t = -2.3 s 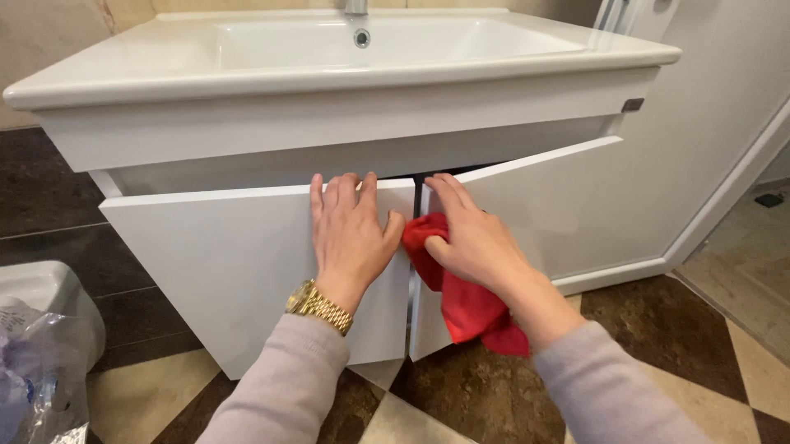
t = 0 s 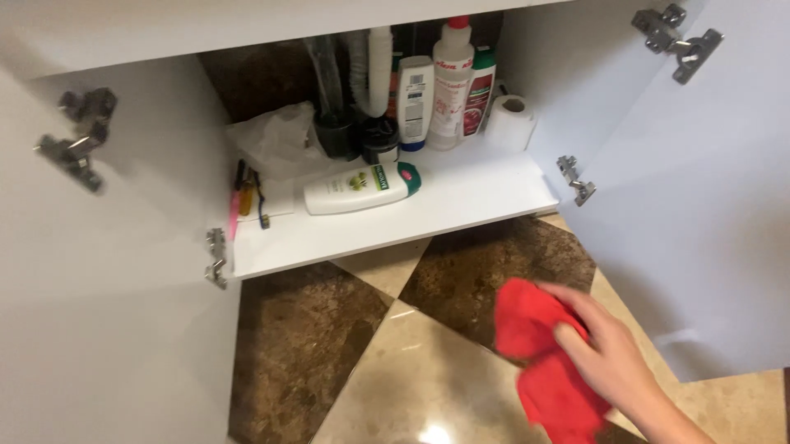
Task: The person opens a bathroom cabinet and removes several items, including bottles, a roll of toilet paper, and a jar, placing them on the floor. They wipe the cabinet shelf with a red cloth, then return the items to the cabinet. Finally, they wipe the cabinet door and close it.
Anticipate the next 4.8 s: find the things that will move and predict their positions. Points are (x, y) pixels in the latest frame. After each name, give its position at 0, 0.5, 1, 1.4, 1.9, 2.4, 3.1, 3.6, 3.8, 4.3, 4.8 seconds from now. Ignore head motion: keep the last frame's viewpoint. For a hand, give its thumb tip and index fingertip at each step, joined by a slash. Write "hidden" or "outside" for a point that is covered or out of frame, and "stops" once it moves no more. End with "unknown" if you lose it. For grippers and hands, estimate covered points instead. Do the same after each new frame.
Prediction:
red cloth: (543, 358) (521, 190) (509, 213) (518, 207) stops
blue spray bottle with red trigger: hidden hidden (395, 341) (405, 312) (410, 309) (394, 309) stops
white olive Palmolive bottle with green cap: (362, 187) (362, 187) (362, 187) (362, 187) (359, 200) (361, 206) (347, 204) (316, 202) (311, 201) (310, 221) (267, 258)
black jar: (379, 139) (379, 139) (379, 139) (379, 139) (379, 139) (379, 139) (379, 139) (382, 153) (385, 153) (387, 174) (360, 184)
right hand: (563, 330)/(542, 288) (531, 182)/(538, 153) (486, 196)/(498, 176) (439, 202)/(443, 170) (390, 226)/(382, 180) (400, 226)/(383, 186) (369, 217)/(363, 169) (388, 174)/(391, 140) (387, 180)/(390, 149) (378, 188)/(397, 162) (353, 202)/(372, 165)

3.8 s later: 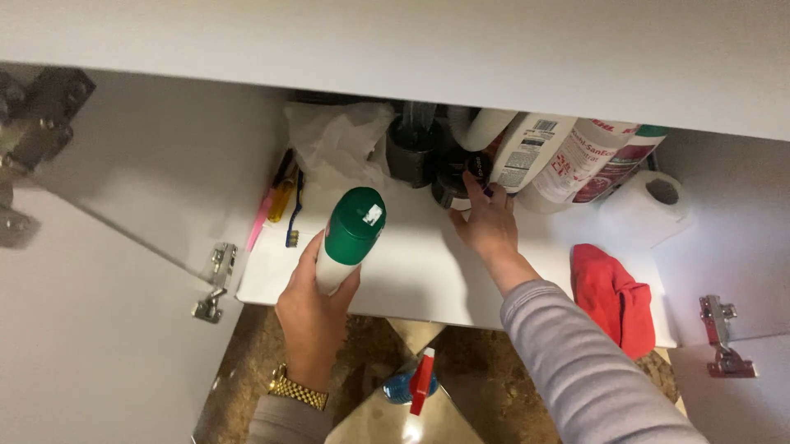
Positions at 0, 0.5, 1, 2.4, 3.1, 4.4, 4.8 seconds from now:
white olive Palmolive bottle with green cap: (349, 241) (339, 273) (263, 316) (226, 441) (231, 429) stops
black jar: (460, 179) (454, 206) (420, 221) (310, 389) (308, 378) (313, 397) (313, 397)
toilet paper roll: (646, 207) (646, 207) (646, 207) (646, 207) (646, 207) (646, 207) (621, 193)
left hand: (357, 272)/(327, 232) (355, 293)/(313, 261) (310, 328)/(257, 307) (262, 431)/(235, 421) (266, 418)/(238, 407) (360, 402)/(328, 398) (381, 382)/(348, 378)
right hand: (452, 213)/(468, 174) (437, 220)/(472, 196) (403, 239)/(443, 202) (307, 408)/(314, 368) (305, 404)/(312, 367) (560, 242)/(597, 214) (608, 209)/(646, 181)

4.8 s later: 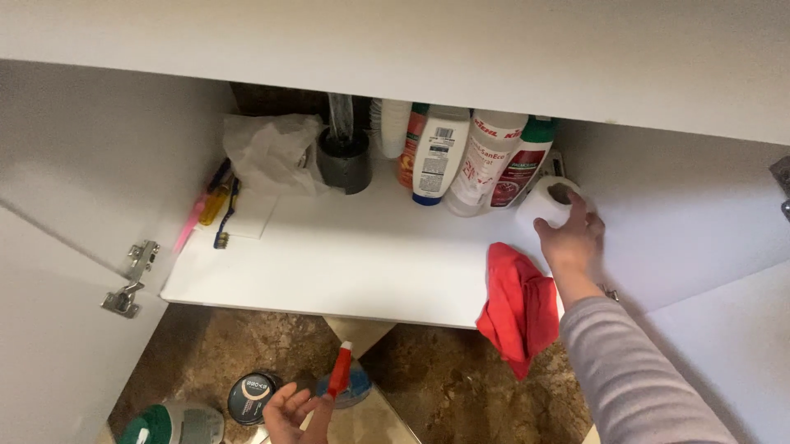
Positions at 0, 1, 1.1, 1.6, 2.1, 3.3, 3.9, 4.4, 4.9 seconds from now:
toilet paper roll: (551, 207) (469, 285) (418, 306) (234, 376) (260, 390) (244, 398) stops
large translucent bottle with red cap: (484, 160) (484, 160) (484, 160) (484, 160) (484, 160) (497, 155) (509, 165) (489, 224) (270, 420)
left hand: (325, 390)/(293, 388) (376, 418)/(354, 386) (367, 429)/(350, 403) outside outside (324, 426)/(306, 413) (331, 419)/(316, 407) (374, 371)/(362, 324) outside/(246, 379)
right hand: (540, 222)/(571, 196) (471, 320)/(488, 304) (424, 344)/(441, 327) (245, 403)/(253, 391) (265, 416)/(271, 398) (492, 181)/(520, 179) (503, 174)/(536, 155) (488, 262)/(505, 222) outside/(317, 350)

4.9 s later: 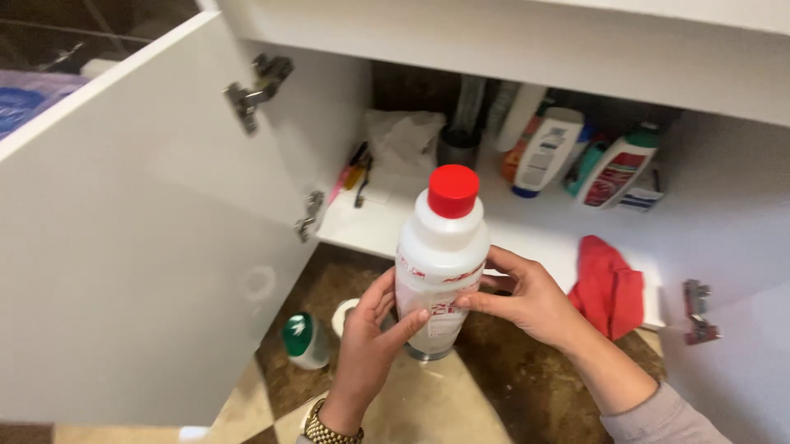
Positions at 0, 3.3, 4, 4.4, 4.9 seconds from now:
large translucent bottle with red cap: (441, 265) (323, 348) stops
white bottle with dark blue cap: (546, 152) (482, 185) (363, 328) (364, 347) (361, 345)
left hand: (430, 314)/(407, 261) (384, 409)/(361, 418) (363, 423)/(348, 425) (368, 419)/(354, 419) (381, 414)/(367, 413)
right hand: (460, 304)/(454, 249) (486, 210)/(493, 194) (376, 352)/(382, 333) (378, 369)/(380, 348) (396, 376)/(394, 342)

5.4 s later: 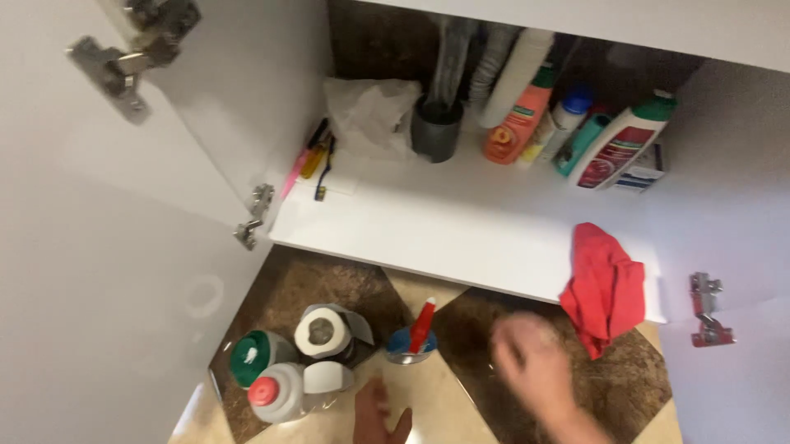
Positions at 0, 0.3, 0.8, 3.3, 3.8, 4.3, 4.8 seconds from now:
red cloth: (602, 286) (591, 281) (587, 291) (447, 223) (515, 249) (561, 223) (453, 198)
blue spray bottle with red trigger: (413, 338) (413, 338) (451, 335) (428, 346) (428, 346) hidden hidden
left hand: (410, 412)/(375, 374) (440, 357)/(394, 314) (469, 331)/(454, 300) (412, 348)/(401, 315) (434, 254)/(390, 215) (430, 267)/(369, 222) (432, 271)/(372, 222)
right hand: (501, 338)/(497, 331) (563, 258)/(583, 234) (581, 284)/(588, 257) (416, 211)/(420, 187) (480, 268)/(488, 219) (541, 210)/(561, 191) (421, 191)/(428, 167)

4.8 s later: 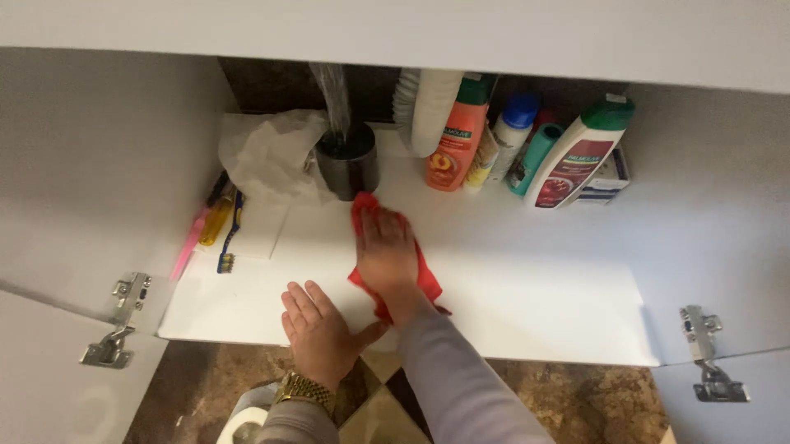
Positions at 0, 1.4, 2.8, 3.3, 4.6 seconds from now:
red cloth: (389, 259) (522, 279) (542, 257) stops
orange Palmolive bottle: (458, 136) (458, 136) (431, 163) (447, 155) (447, 155)
yellow and white tube: (481, 159) (481, 159) hidden (475, 177) (469, 163)
white aerosol can with blue cap: (510, 138) (510, 138) (510, 138) (510, 138) (503, 160)
right hand: (361, 237)/(367, 207) (502, 252)/(512, 226) (441, 140)/(457, 132) (473, 193)/(497, 186) (499, 185)/(507, 171)

